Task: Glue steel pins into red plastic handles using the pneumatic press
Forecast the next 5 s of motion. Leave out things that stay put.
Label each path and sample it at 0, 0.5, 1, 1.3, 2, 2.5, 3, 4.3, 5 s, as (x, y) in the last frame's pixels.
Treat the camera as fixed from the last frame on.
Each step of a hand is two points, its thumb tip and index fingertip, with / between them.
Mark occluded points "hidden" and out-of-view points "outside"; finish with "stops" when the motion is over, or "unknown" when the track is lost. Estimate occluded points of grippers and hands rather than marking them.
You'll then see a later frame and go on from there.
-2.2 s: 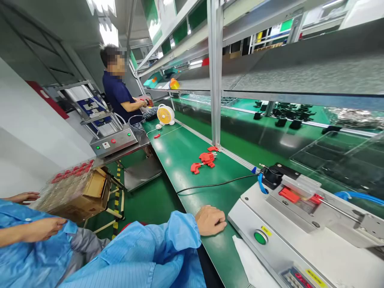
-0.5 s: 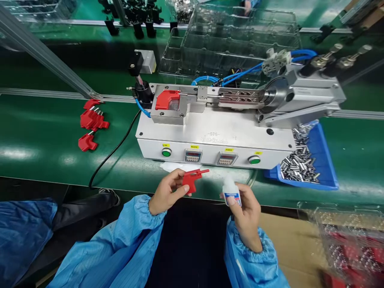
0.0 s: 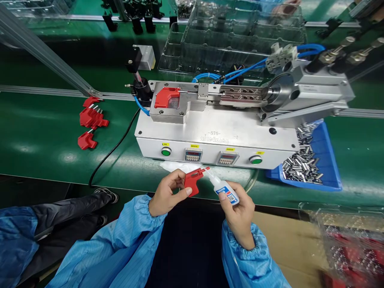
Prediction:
red plastic handle: (193, 180) (192, 180) (192, 181) (191, 181) (191, 181) (191, 182) (182, 184) (167, 173) (168, 172)
white glue bottle: (224, 190) (231, 194) (231, 194) (230, 194) (230, 194) (229, 195) (224, 188) (225, 182) (225, 182)
left hand: (193, 188)/(188, 184) (193, 186)/(187, 184) (193, 186)/(187, 184) (193, 186)/(187, 184) (193, 186)/(187, 185) (193, 187)/(187, 185) (183, 185)/(182, 175) (173, 173)/(171, 167) (173, 174)/(173, 166)

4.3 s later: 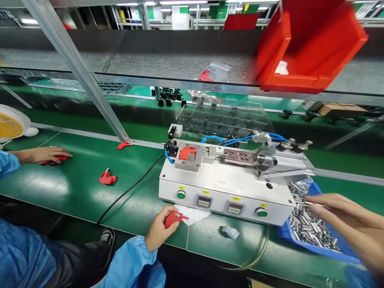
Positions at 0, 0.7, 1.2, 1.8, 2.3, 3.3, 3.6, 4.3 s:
red plastic handle: (187, 152) (187, 152) (187, 152) (186, 152) (223, 183) (225, 186) stops
red plastic handle: (173, 218) (173, 217) (174, 218) (175, 218) (179, 221) (192, 152) (187, 156) (187, 156)
left hand: (178, 220)/(176, 212) (178, 220)/(178, 211) (178, 220)/(179, 211) (179, 222)/(180, 214) (179, 223)/(184, 209) (190, 154)/(188, 153) (182, 190)/(182, 189) (186, 199)/(188, 198)

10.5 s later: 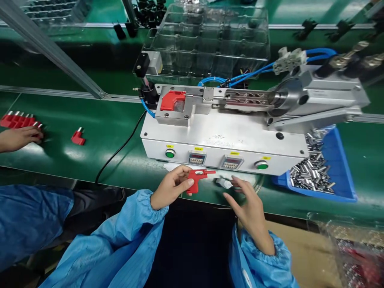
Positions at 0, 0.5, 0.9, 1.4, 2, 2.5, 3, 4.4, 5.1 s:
red plastic handle: (195, 180) (196, 182) (195, 180) (195, 181) (196, 180) (194, 184) (194, 185) (176, 183) (170, 180)
white glue bottle: (224, 183) (228, 197) (241, 197) (233, 196) (227, 199) (227, 199) (226, 199) (233, 187) (233, 187)
left hand: (198, 178)/(195, 177) (198, 181)/(194, 178) (196, 181)/(193, 178) (196, 182)/(193, 178) (196, 184)/(194, 178) (197, 182)/(194, 180) (197, 180)/(194, 180) (176, 178)/(177, 170) (176, 180)/(172, 172)
right hand: (225, 189)/(230, 173) (224, 195)/(222, 194) (232, 194)/(230, 194) (226, 194)/(223, 195) (223, 194)/(222, 194) (223, 196)/(222, 195) (223, 195)/(221, 194) (294, 182)/(283, 176) (334, 170)/(327, 161)

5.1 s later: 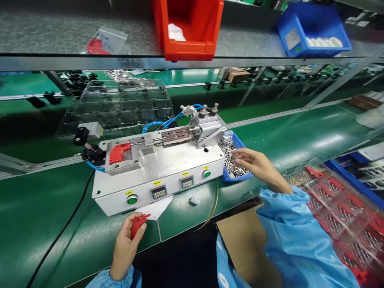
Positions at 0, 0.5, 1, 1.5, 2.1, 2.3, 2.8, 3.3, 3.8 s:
red plastic handle: (118, 152) (118, 152) (118, 152) (114, 147) (167, 160) stops
red plastic handle: (138, 225) (137, 218) (139, 218) (141, 219) (132, 210) (119, 155) (127, 140) (127, 142) (117, 149)
steel pin: (235, 156) (158, 138) (134, 137) hidden hidden hidden hidden hidden hidden
left hand: (145, 220)/(139, 214) (143, 215)/(144, 209) (145, 216)/(146, 209) (145, 218)/(146, 206) (136, 209)/(135, 196) (126, 157)/(122, 150) (122, 144)/(122, 143) (121, 142)/(124, 145) (127, 175)/(131, 170)
right hand: (231, 158)/(229, 153) (160, 136)/(162, 138) (137, 136)/(138, 140) (125, 139)/(124, 143) (175, 155)/(175, 156) (177, 156)/(174, 153) (205, 168)/(201, 158) (204, 169)/(200, 163) (208, 173)/(205, 168)

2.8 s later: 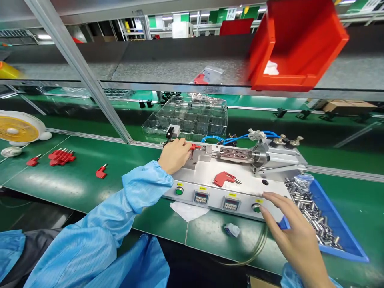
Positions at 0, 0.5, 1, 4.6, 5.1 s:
red plastic handle: (193, 148) (191, 149) (184, 157) stops
left hand: (188, 150)/(187, 149) (187, 148)/(188, 151) (185, 175)/(188, 172) unknown
right hand: (261, 206)/(258, 193) (258, 206)/(254, 197) (260, 214)/(258, 207) outside outside

